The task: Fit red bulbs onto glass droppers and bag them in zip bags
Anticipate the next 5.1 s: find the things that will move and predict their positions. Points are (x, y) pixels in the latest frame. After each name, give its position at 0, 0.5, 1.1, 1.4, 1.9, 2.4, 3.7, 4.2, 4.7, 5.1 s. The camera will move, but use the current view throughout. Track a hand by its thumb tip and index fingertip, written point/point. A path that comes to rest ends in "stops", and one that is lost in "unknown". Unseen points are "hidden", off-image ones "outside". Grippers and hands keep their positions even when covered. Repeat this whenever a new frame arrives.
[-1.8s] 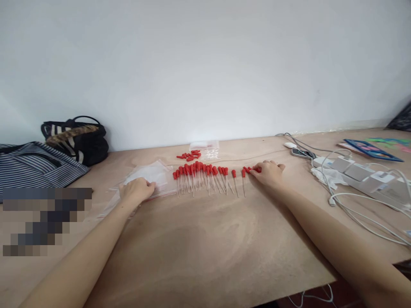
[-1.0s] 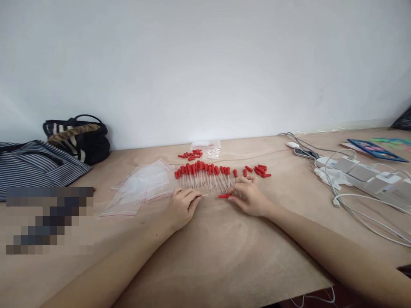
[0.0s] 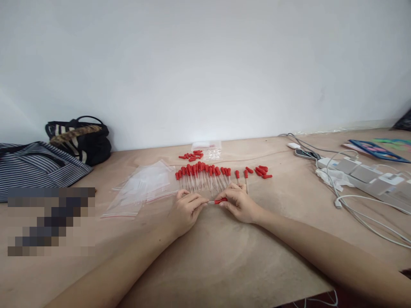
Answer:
red rubber bulb: (220, 201) (222, 204) (224, 202) (226, 201) (226, 202) (225, 201) (236, 170) (233, 173) stops
glass dropper tube: (209, 202) (212, 205) (211, 203) (213, 202) (212, 204) (212, 203) (233, 184) (235, 186) stops
left hand: (205, 202)/(209, 203) (207, 205)/(212, 206) (209, 205)/(213, 206) (209, 205)/(210, 205) (208, 204)/(211, 207) (208, 203)/(210, 208) (160, 181)/(156, 182) (161, 179)/(158, 183) (199, 198)/(203, 199) (198, 198)/(202, 200)
right hand: (220, 204)/(217, 203) (218, 206)/(217, 207) (215, 205)/(214, 206) (219, 206)/(221, 204) (217, 206)/(217, 206) (219, 206)/(220, 203) (234, 169)/(237, 169) (243, 167)/(243, 169) (255, 172)/(256, 171) (250, 169)/(250, 169)

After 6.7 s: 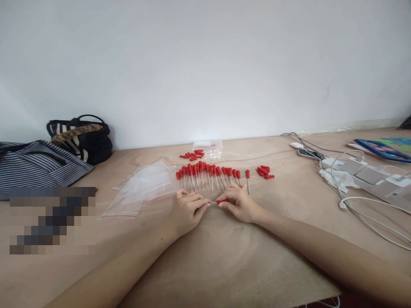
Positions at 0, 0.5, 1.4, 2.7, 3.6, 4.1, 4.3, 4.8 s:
red rubber bulb: (221, 202) (223, 202) (224, 203) (244, 170) (244, 174) stops
red rubber bulb: (270, 176) (270, 176) (270, 176) (270, 176) (269, 173) (268, 174) (266, 172) (222, 203)
glass dropper tube: (211, 203) (211, 204) (212, 205) (245, 185) (245, 188) (245, 188) (245, 188) hidden
left hand: (208, 203)/(211, 205) (209, 204)/(212, 207) (211, 204)/(213, 208) (157, 183)/(151, 187) (155, 184)/(150, 188) (198, 195)/(199, 197) (198, 199)/(205, 197) (202, 200)/(207, 200)
right hand: (219, 205)/(218, 206) (217, 207)/(216, 207) (217, 207)/(217, 208) (240, 169)/(245, 167) (263, 176)/(260, 175) (268, 178)/(266, 178) (260, 176)/(260, 176) (225, 205)/(223, 202)

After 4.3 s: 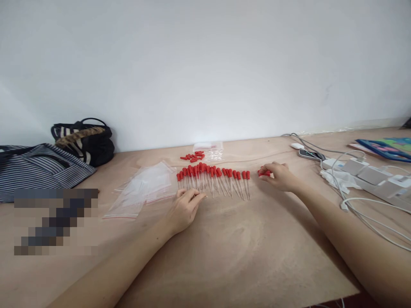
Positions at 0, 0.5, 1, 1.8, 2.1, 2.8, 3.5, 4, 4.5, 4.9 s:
red rubber bulb: (266, 173) (222, 204) (223, 200) (222, 204) (223, 205) (226, 201) (223, 197) (235, 173) stops
glass dropper tube: (204, 195) (207, 199) (210, 202) (213, 204) (215, 205) (214, 203) (211, 200) (229, 186) stops
left hand: (199, 200)/(206, 198) (203, 201)/(207, 201) (206, 203)/(211, 203) (208, 205)/(215, 206) (209, 206)/(216, 207) (211, 205)/(212, 206) (209, 202)/(211, 204) (170, 187)/(168, 184) (157, 183)/(153, 186) (182, 187)/(180, 190)
right hand: (260, 177)/(260, 177) (225, 206)/(224, 203) (223, 203)/(221, 203) (221, 205)/(220, 207) (219, 208)/(220, 210) (220, 206)/(219, 203) (220, 204)/(219, 196) (235, 168)/(239, 167) (240, 166)/(242, 167) (261, 174)/(266, 165)

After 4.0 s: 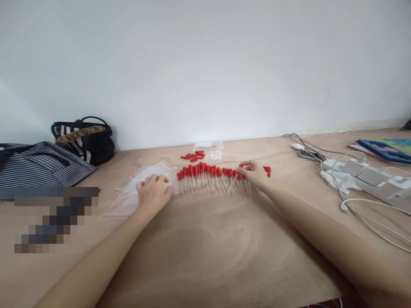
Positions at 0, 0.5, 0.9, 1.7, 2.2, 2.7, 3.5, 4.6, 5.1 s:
red rubber bulb: hidden hidden (264, 170) (254, 179) (222, 202) (223, 200) (222, 204) stops
glass dropper tube: hidden hidden hidden (199, 193) (202, 194) (210, 202) (213, 204) stops
left hand: (171, 186)/(169, 183) (158, 182)/(154, 185) (182, 187)/(180, 190) (194, 196)/(199, 197) (190, 197)/(202, 196) (204, 202)/(209, 205) (207, 205)/(211, 207) stops
right hand: (236, 168)/(239, 167) (240, 166)/(242, 167) (261, 174)/(266, 166) (253, 181)/(253, 178) (224, 201)/(222, 204) (224, 202)/(221, 202) (219, 206)/(218, 208) (217, 207)/(217, 208) (216, 209)/(215, 210)

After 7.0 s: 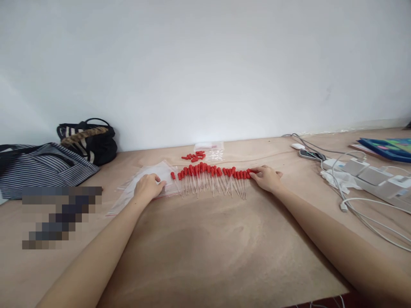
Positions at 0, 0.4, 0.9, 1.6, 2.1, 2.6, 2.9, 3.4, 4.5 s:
red rubber bulb: hidden hidden hidden hidden hidden (256, 171) (258, 168) (221, 196) (218, 205)
glass dropper tube: hidden hidden hidden hidden (156, 171) (200, 197) (201, 197) (204, 196) (209, 207)
pile of clear zip bags: (145, 184) (149, 182) (150, 182) (151, 181) (154, 186) (150, 184) stops
left hand: (163, 181)/(158, 181) (154, 183)/(149, 181) (151, 185)/(148, 184) (169, 183)/(164, 183) (162, 169)/(163, 173) (197, 201)/(204, 199) (197, 201)/(203, 199) (202, 199)/(208, 196) (207, 207)/(208, 212)
right hand: (251, 172)/(250, 171) (253, 172)/(250, 173) (255, 173)/(252, 172) (254, 174)/(251, 173) (255, 175)/(251, 175) (252, 173)/(252, 175) (255, 169)/(254, 169) (219, 198)/(217, 197) (214, 208)/(213, 210)

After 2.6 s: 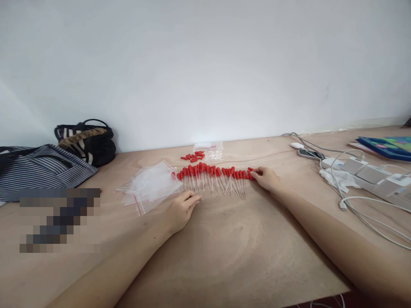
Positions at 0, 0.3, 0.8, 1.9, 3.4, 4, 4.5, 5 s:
red rubber bulb: (256, 171) (258, 168) (221, 196) (218, 205) (217, 199) (225, 166) (226, 172) (226, 172)
glass dropper tube: (200, 198) (201, 198) (204, 196) (209, 207) (207, 202) (221, 181) hidden hidden
glass dropper tube: hidden hidden hidden hidden hidden hidden (156, 178) (205, 198)
left hand: (197, 201)/(204, 199) (197, 201)/(203, 199) (202, 199)/(208, 196) (207, 207)/(208, 212) (206, 203)/(206, 203) (156, 184)/(148, 187) (160, 177)/(154, 181) (203, 199)/(202, 201)
right hand: (252, 173)/(252, 175) (255, 168)/(254, 169) (219, 198)/(217, 197) (214, 208)/(213, 210) (215, 202)/(213, 201) (221, 168)/(224, 166) (248, 165)/(248, 167) (253, 175)/(256, 175)

